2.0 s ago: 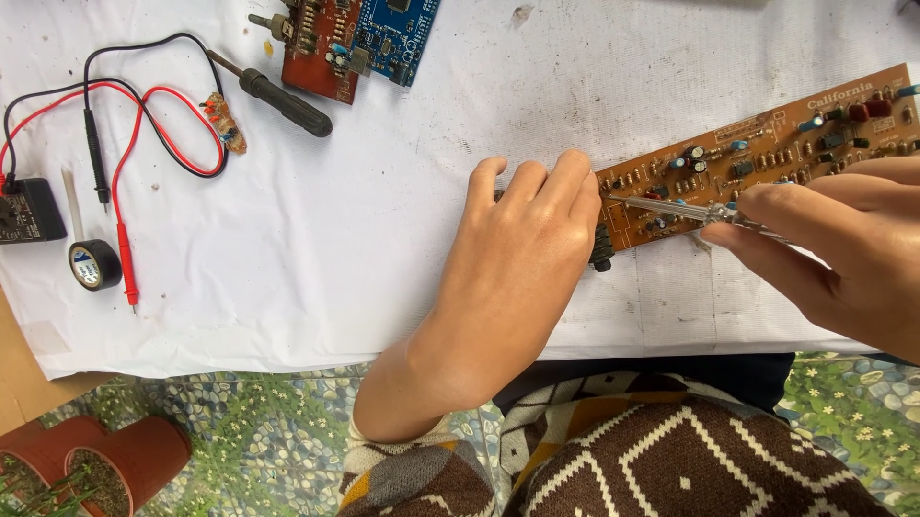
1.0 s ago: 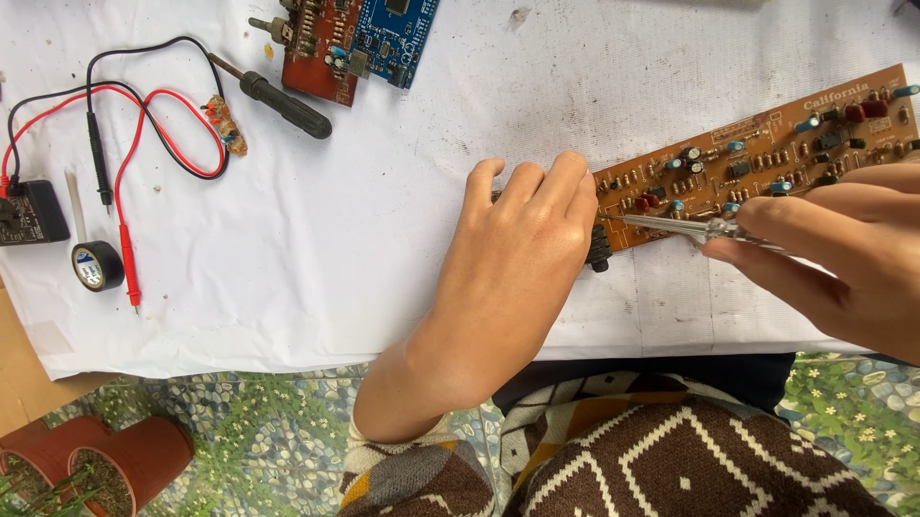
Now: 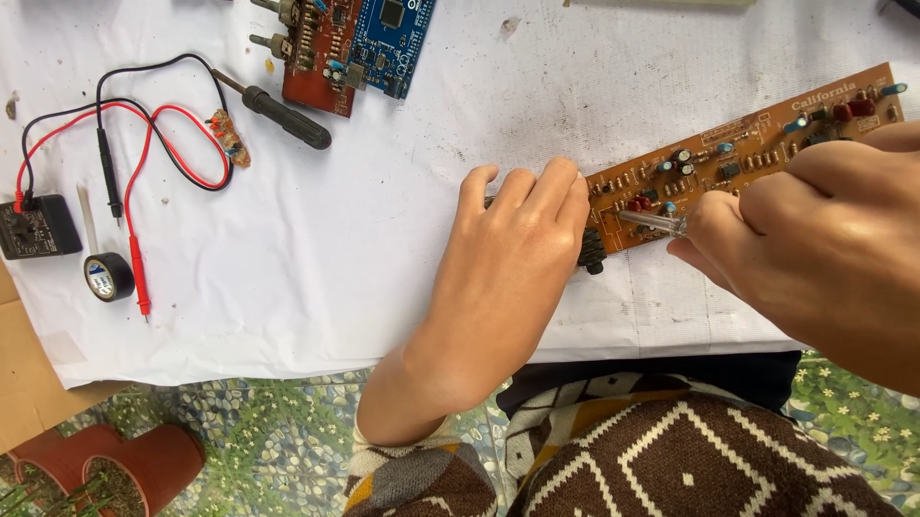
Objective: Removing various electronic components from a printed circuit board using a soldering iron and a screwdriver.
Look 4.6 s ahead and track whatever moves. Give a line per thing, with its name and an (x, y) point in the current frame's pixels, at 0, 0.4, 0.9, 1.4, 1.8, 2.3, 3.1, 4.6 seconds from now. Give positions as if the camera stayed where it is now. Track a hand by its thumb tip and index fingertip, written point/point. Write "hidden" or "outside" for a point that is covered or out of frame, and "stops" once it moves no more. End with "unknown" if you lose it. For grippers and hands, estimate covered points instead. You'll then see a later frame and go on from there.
soldering iron: (676, 225) (661, 239) (674, 237) (669, 243) (675, 233) (664, 243) (688, 246) (695, 125)
long brown circuit board: (733, 167) (730, 167) (730, 169) (726, 165) (724, 166) (721, 167) (722, 166) (711, 184)
left hand: (538, 217)/(565, 212) (531, 220)/(563, 217) (536, 217)/(561, 221) (533, 219)/(559, 219) (533, 217)/(558, 226) (539, 213)/(562, 219) (536, 210)/(557, 232) (593, 205)/(591, 206)
right hand: (663, 247)/(782, 248) (654, 248)/(760, 260) (659, 242)/(784, 273) (663, 278)/(742, 239) (668, 260)/(747, 232) (651, 270)/(753, 254) (685, 275)/(754, 245) (701, 151)/(727, 132)

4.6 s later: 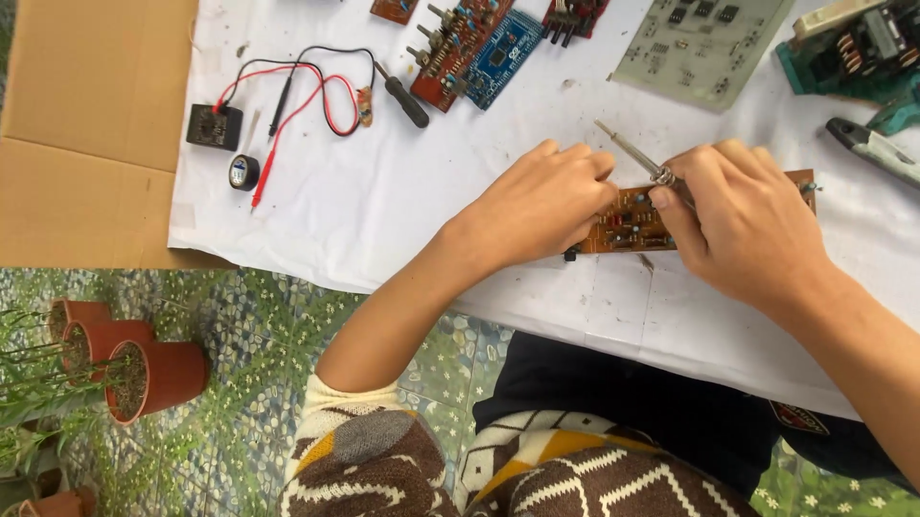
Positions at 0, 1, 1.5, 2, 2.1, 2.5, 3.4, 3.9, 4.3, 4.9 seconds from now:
left hand: (583, 212)/(581, 210) (577, 202)/(570, 205) (578, 200)/(585, 208) (583, 200)/(581, 218) (589, 204)/(586, 219) (595, 206)/(597, 203) (599, 212)/(592, 206) (611, 213)/(604, 205) (591, 208)/(588, 210) (603, 207)/(601, 211)

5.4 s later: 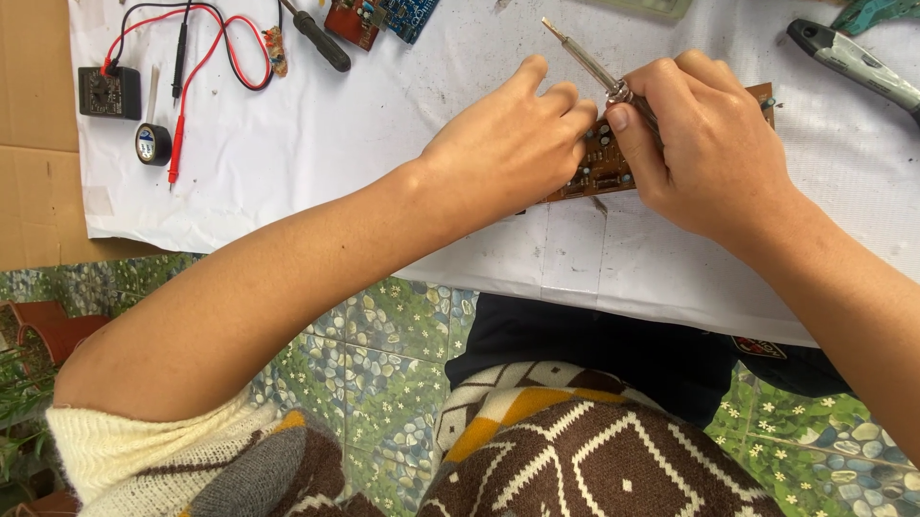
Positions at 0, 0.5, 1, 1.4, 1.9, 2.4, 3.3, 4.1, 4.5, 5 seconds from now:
left hand: (553, 148)/(553, 151) (541, 139)/(538, 144) (552, 144)/(549, 153) (509, 151)/(523, 157) (517, 142)/(523, 154) (541, 143)/(532, 143) (550, 139)/(539, 140) (526, 142)/(517, 153) (550, 146)/(537, 139) (544, 139)/(540, 134)

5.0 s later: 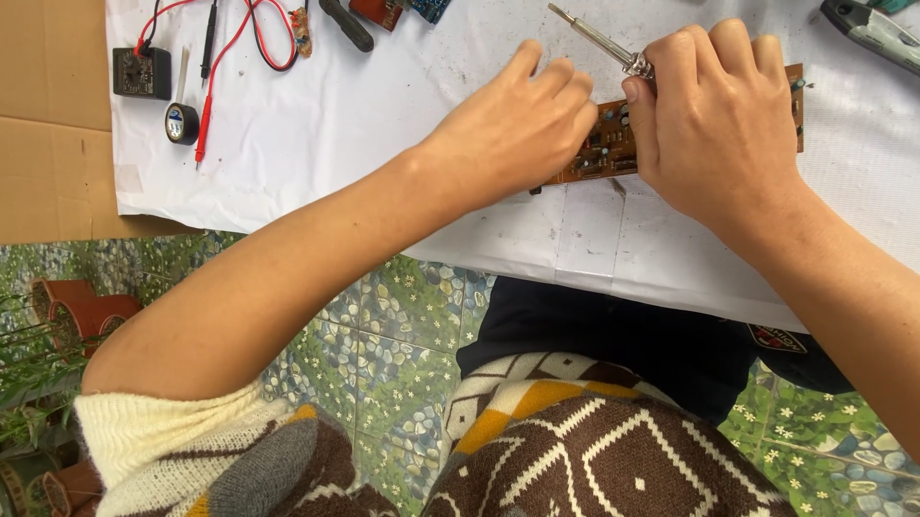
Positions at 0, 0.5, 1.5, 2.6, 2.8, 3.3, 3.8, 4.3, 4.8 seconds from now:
left hand: (566, 117)/(563, 113) (515, 111)/(519, 148) (555, 114)/(540, 147) (550, 111)/(537, 145) (549, 113)/(534, 151) (533, 114)/(523, 154) (529, 117)/(529, 144) (531, 130)/(545, 145) (540, 127)/(543, 138)

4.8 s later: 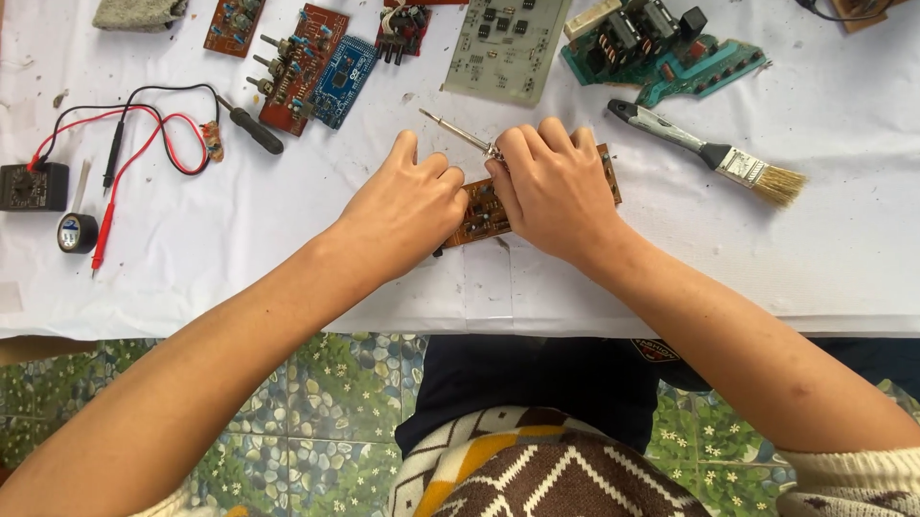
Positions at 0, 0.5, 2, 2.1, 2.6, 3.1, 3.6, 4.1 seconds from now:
soldering iron: (492, 149) (490, 153) (515, 132) (512, 131) (514, 133) stops
long brown circuit board: (499, 205) (501, 206) (505, 243) (504, 241) stops
left hand: (427, 206)/(431, 215) (429, 209)/(427, 229) (440, 174)/(447, 175) (441, 168)/(441, 178) (445, 147)/(445, 177) (461, 147)/(451, 180) (451, 144)/(450, 178) (452, 147)/(449, 183)
right hand: (494, 157)/(518, 166) (492, 159)/(516, 166) (499, 181)/(535, 144) (498, 185)/(533, 142) (498, 188)/(532, 140) (499, 185)/(532, 142) stops

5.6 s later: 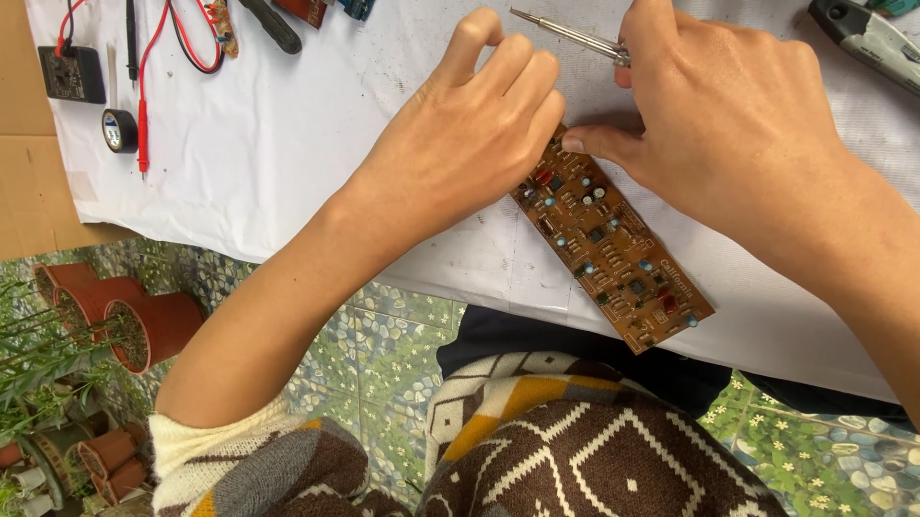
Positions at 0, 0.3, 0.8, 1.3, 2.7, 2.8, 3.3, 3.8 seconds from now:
soldering iron: (618, 53) (618, 52) (619, 50) (622, 49) (620, 51) (620, 49) (658, 45) (648, 43)
left hand: (529, 83)/(510, 127) (510, 92)/(506, 146) (502, 95)/(503, 149) (496, 103)/(500, 153) (525, 109)/(504, 148) (530, 106)/(507, 150) (568, 92)/(544, 114) (554, 55)/(557, 103)
right hand: (581, 137)/(659, 59) (578, 138)/(657, 66) (578, 135)/(658, 65) (578, 135)/(658, 57) (579, 135)/(655, 67) (578, 136)/(660, 63) (609, 145)/(683, 80) (601, 144)/(678, 74)

